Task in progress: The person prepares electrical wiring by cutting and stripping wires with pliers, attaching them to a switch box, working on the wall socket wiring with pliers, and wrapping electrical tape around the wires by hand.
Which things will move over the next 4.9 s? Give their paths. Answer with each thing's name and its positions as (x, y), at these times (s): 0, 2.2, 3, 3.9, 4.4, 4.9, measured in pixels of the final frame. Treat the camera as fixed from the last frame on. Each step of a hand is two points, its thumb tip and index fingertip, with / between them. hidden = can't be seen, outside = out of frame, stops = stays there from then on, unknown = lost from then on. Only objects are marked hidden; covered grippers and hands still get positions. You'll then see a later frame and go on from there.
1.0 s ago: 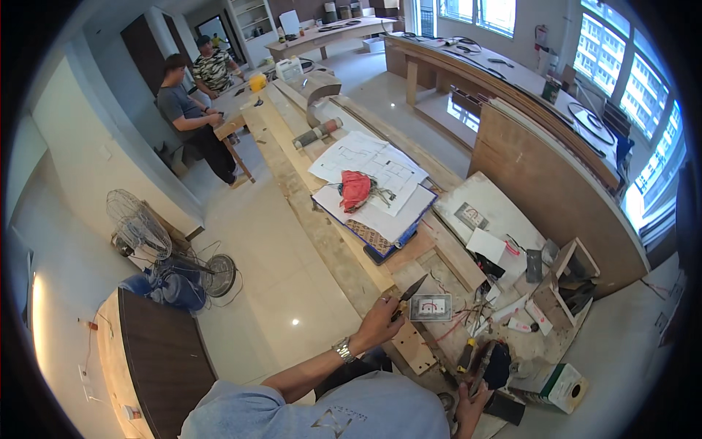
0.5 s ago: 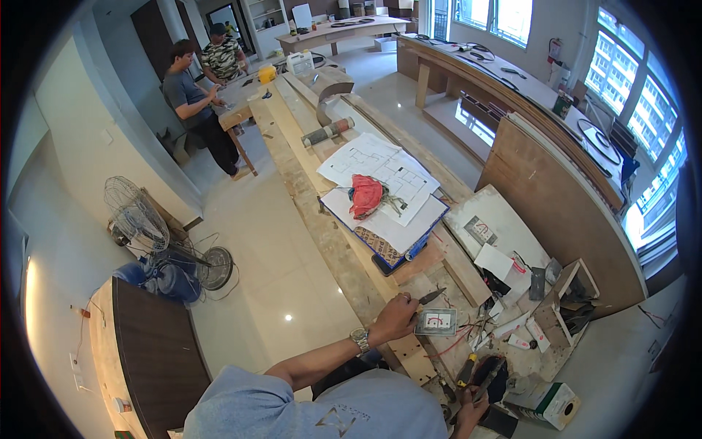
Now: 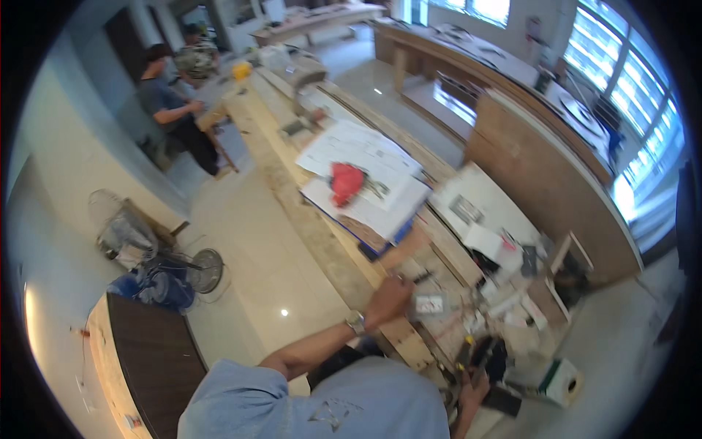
yellow-handled needle-nose pliers: (412, 282) (419, 263) stops
red-handled combination pliers: (482, 363) (477, 354) (476, 351) (473, 348) (486, 358) (486, 352)
short red wire: (448, 323) (448, 323) (449, 321) (440, 317) (462, 329) (463, 329)

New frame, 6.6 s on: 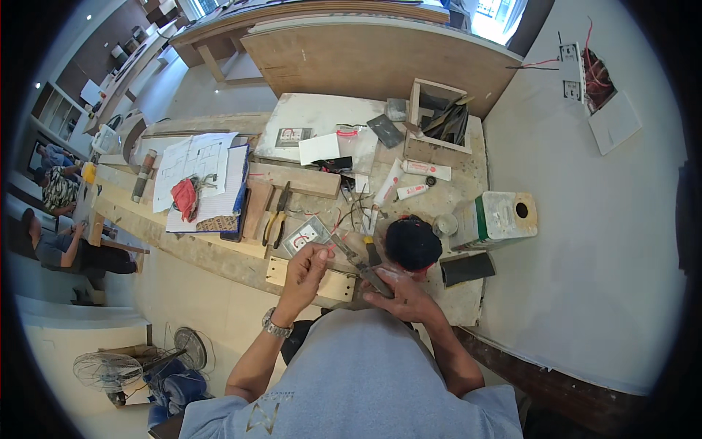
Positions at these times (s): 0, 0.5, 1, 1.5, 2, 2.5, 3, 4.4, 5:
left hand: (324, 252)/(330, 259) (328, 248)/(328, 250) (327, 247)/(329, 246) (324, 249)/(329, 240) (322, 250)/(327, 240) (331, 246)/(338, 234) (322, 262)/(324, 254) (325, 263)/(327, 257) (335, 254)/(337, 247)
right hand: (364, 299)/(368, 276) (364, 295)/(372, 278) (361, 295)/(372, 272) (364, 295)/(371, 273) (361, 295)/(368, 277) (371, 287)/(376, 277) (377, 286)/(380, 278) (381, 291)/(386, 282) (373, 299)/(378, 287)

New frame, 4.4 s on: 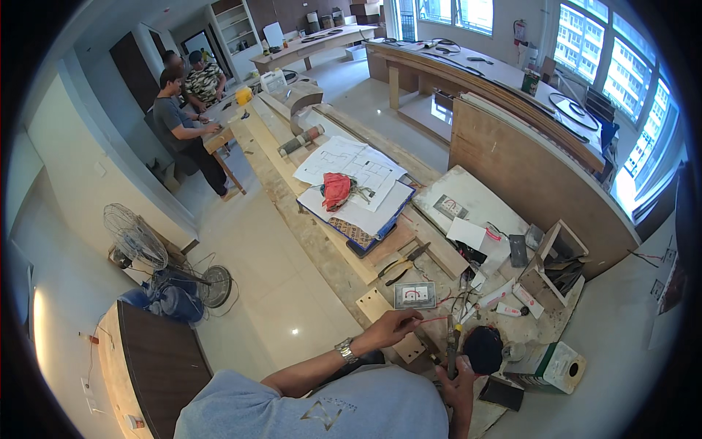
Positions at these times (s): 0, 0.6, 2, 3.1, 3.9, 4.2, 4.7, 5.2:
red-handled combination pliers: (451, 347) (442, 349) (459, 340) (457, 340) (479, 349) (492, 359) (512, 385) (524, 407)
short red wire: (429, 319) (430, 319) (436, 308) (433, 309) (438, 308) (453, 305) (486, 318) (648, 282)
left hand: (418, 323)/(421, 320) (430, 322)/(434, 318) (429, 314)/(433, 312) (428, 314)/(432, 313) (438, 309)/(436, 312) (450, 309)/(449, 311) (480, 321)/(481, 318) (639, 283)/(644, 280)
right hand: (439, 371)/(448, 367) (429, 373)/(438, 367) (430, 366)/(439, 358) (428, 366)/(437, 363) (435, 360)/(435, 363) (443, 361)/(442, 366) (469, 379)/(463, 369) (475, 403)/(472, 390)

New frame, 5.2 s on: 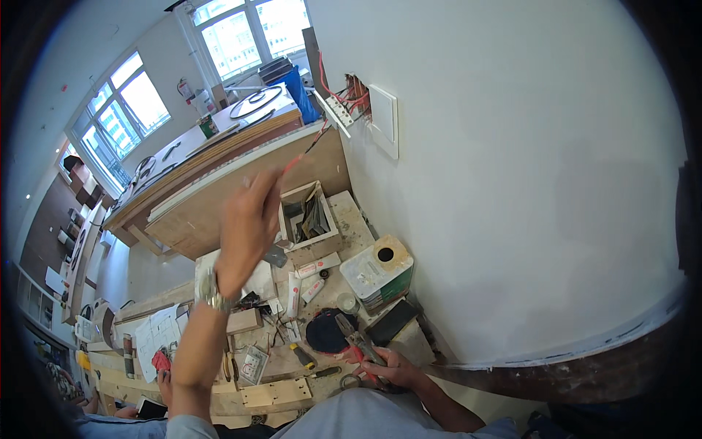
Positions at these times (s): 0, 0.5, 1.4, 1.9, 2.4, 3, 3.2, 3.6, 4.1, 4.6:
red-handled combination pliers: (360, 342) (363, 335) (358, 334) (334, 325) (333, 333) stops
short red wire: (287, 167) (253, 132) (272, 148) (242, 238) (251, 335) (264, 357) (258, 355) (259, 359) (271, 370) (276, 361)
roll of black electrical tape: (350, 382) (350, 382) (350, 382) (350, 382) (350, 382) (349, 376) (322, 357) (289, 356) (294, 380) (296, 365)
left hand: (277, 184)/(280, 174) (314, 105)/(321, 93) (267, 97)/(273, 99) (207, 192)/(210, 200) (249, 338)/(252, 339) (266, 363)/(270, 362) (265, 359)/(271, 359) (267, 358)/(271, 353) (278, 375)/(282, 365) (281, 366)/(286, 366)
right hand: (364, 366)/(356, 360) (368, 362)/(365, 361) (363, 366)/(360, 360) (351, 356)/(348, 349) (348, 353)/(351, 339) (358, 385)/(353, 375) (330, 369)/(320, 357) (297, 362)/(291, 355) (298, 369)/(298, 368) (296, 369)/(293, 357)

